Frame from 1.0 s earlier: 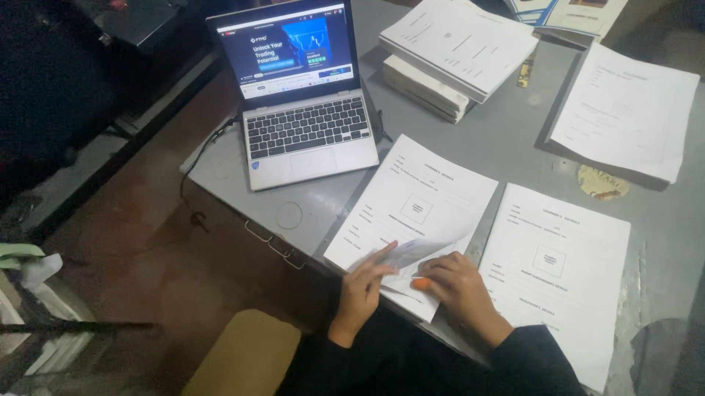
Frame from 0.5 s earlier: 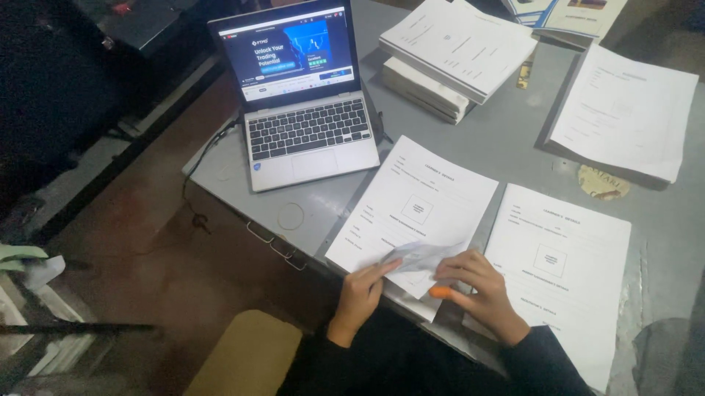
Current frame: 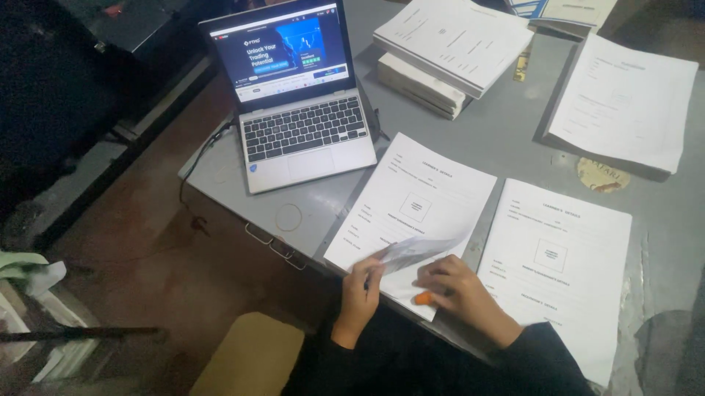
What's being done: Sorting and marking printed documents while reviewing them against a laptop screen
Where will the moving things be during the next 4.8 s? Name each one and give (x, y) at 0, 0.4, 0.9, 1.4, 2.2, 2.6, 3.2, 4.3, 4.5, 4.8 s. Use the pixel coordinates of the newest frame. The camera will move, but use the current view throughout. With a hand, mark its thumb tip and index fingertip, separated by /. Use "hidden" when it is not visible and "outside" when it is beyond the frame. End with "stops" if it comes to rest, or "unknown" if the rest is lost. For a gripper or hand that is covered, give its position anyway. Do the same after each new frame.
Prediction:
left hand: (381, 270)/(381, 262) (396, 286)/(403, 266) (390, 283)/(404, 273) (381, 266)/(386, 257) (381, 268)/(382, 260) (408, 302)/(406, 272) (393, 271)/(399, 268) (393, 285)/(404, 264) (379, 290)/(406, 262) (387, 266)/(387, 257)
right hand: (420, 301)/(416, 284) (431, 279)/(429, 272) (418, 295)/(421, 282) (432, 295)/(433, 277) (427, 303)/(428, 282) (421, 290)/(419, 278) (421, 305)/(419, 279) (422, 291)/(422, 279) (432, 279)/(431, 273) (430, 298)/(428, 280)

